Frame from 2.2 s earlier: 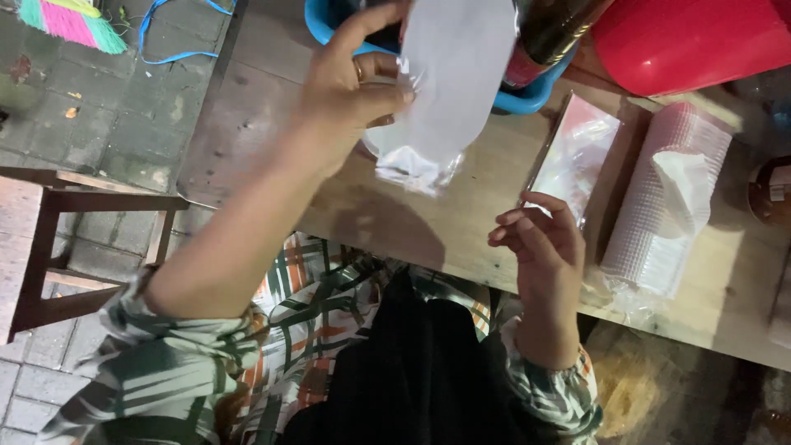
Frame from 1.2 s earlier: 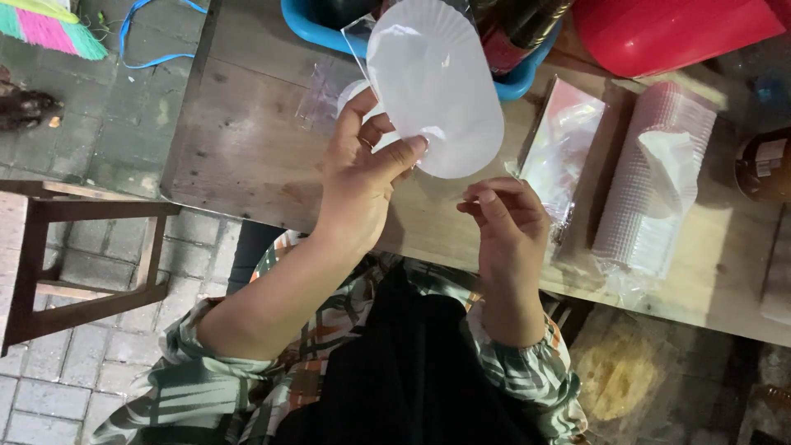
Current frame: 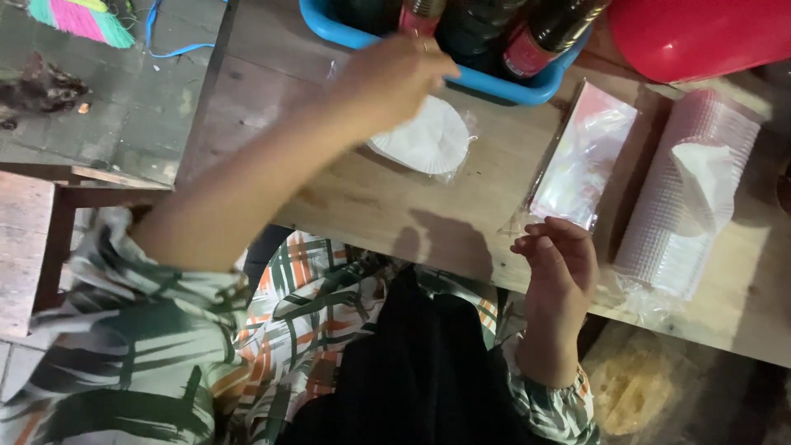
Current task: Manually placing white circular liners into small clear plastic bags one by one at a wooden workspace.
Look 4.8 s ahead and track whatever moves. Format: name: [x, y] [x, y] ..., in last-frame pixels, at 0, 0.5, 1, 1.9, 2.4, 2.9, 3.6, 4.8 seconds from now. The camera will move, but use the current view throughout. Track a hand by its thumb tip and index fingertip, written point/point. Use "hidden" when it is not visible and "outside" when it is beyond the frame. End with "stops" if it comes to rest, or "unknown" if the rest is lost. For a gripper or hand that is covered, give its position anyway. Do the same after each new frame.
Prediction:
stack of bagged white liners: [393, 146] [393, 146] [393, 146] [429, 113] [215, 78] [267, 73] [258, 75] [369, 118]
left hand: [439, 86]/[456, 76] [457, 166]/[454, 106] [440, 132]/[439, 94] [405, 106]/[406, 96] [278, 27]/[325, 37] [316, 46]/[359, 75] [264, 63]/[307, 39] [401, 291]/[444, 282]
right hand: [541, 242]/[546, 225] [543, 245]/[547, 230] [545, 251]/[549, 237] [550, 257]/[554, 242] [541, 253]/[544, 238] [540, 257]/[543, 243] [535, 261]/[535, 246] [529, 259]/[532, 244]

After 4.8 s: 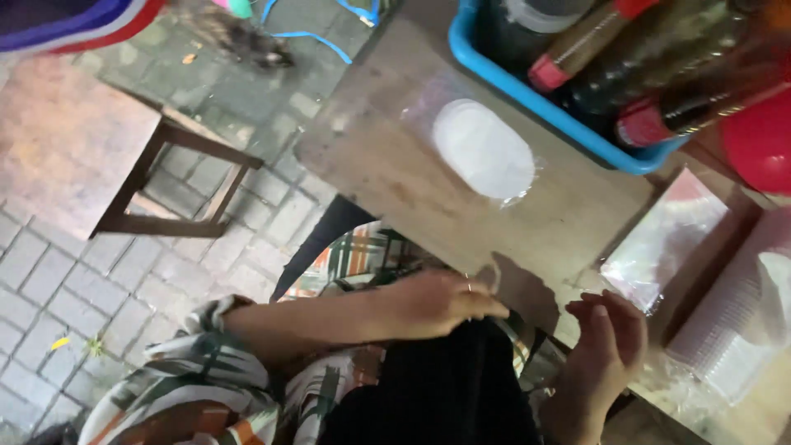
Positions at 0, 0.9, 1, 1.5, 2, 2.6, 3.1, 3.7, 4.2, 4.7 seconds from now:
left hand: [459, 302]/[507, 307] [461, 323]/[492, 311] [460, 320]/[487, 312] [391, 249]/[400, 226] [381, 192]/[384, 192] [381, 229]/[362, 228] [459, 302]/[475, 297] [609, 280]/[618, 256] [611, 271]/[604, 270] [632, 228]/[647, 230]
right hand: [597, 310]/[603, 296] [623, 326]/[631, 317] [621, 323]/[629, 314] [618, 332]/[626, 322] [617, 359]/[630, 352] [662, 367]/[676, 372] [620, 302]/[645, 295] [635, 292]/[642, 291] [620, 275]/[634, 258] [600, 266]/[615, 252]

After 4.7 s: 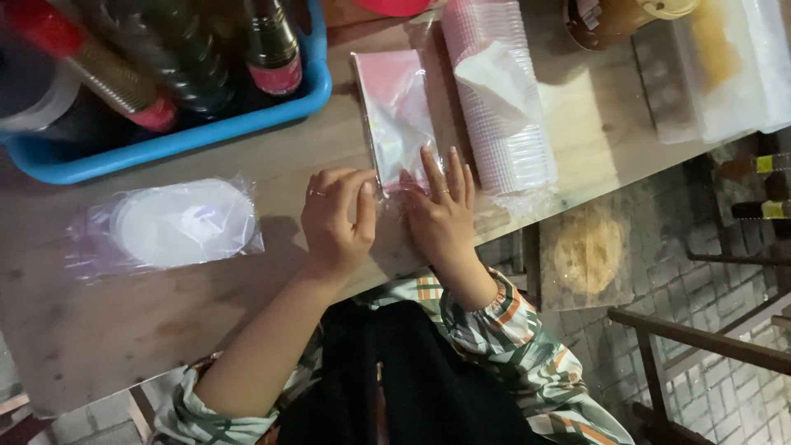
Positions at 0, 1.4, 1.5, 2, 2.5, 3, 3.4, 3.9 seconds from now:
small clear plastic bag: [386, 198] [430, 256] [411, 257] [369, 282] [367, 290] [370, 300] [375, 295] [357, 298]
left hand: [366, 184]/[375, 175] [400, 284]/[402, 279] [378, 287]/[380, 280] [334, 295]/[339, 293] [339, 305]/[339, 281] [367, 284]/[367, 272] [358, 274]/[362, 276] [339, 276]/[342, 266]
right hand: [405, 196]/[401, 178] [491, 217]/[453, 229] [463, 241]/[435, 214] [394, 254]/[396, 204] [385, 271]/[376, 217] [374, 283]/[370, 223] [385, 277]/[381, 220] [512, 115]/[528, 62]

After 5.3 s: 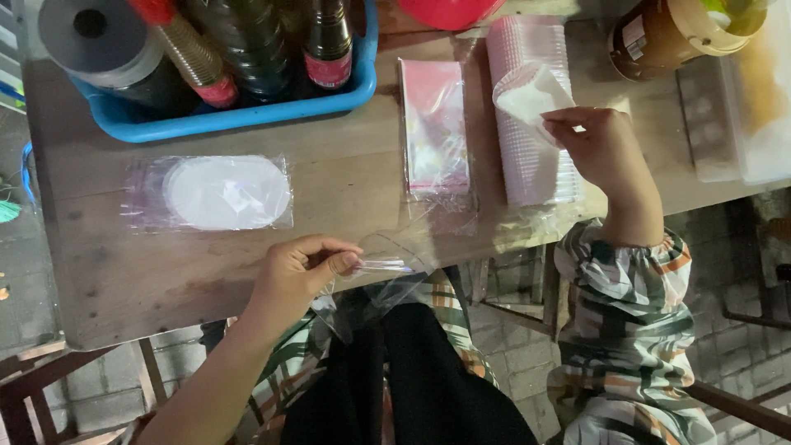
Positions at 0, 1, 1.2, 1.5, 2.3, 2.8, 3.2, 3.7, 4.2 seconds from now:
small clear plastic bag: [373, 282] [356, 257] [370, 221] [352, 207] stops
white fluted paper liner: [539, 105] [450, 187] [465, 186] [455, 213] [427, 261] [415, 276] [414, 291] [422, 304] [404, 312]
left hand: [356, 261]/[361, 251] [326, 241]/[315, 210] [331, 209]/[324, 177] [372, 203]/[368, 169] [377, 249]/[384, 233] [373, 279]/[373, 256] [363, 288]/[385, 275] [381, 311]/[381, 300] [359, 339]/[366, 329]
right hand: [548, 127]/[543, 121] [470, 210]/[461, 211] [480, 215]/[471, 213] [472, 245]/[460, 243] [451, 261]/[472, 235] [458, 273]/[449, 248] [462, 299]/[441, 277] [453, 299]/[454, 279] [440, 304]/[427, 277]

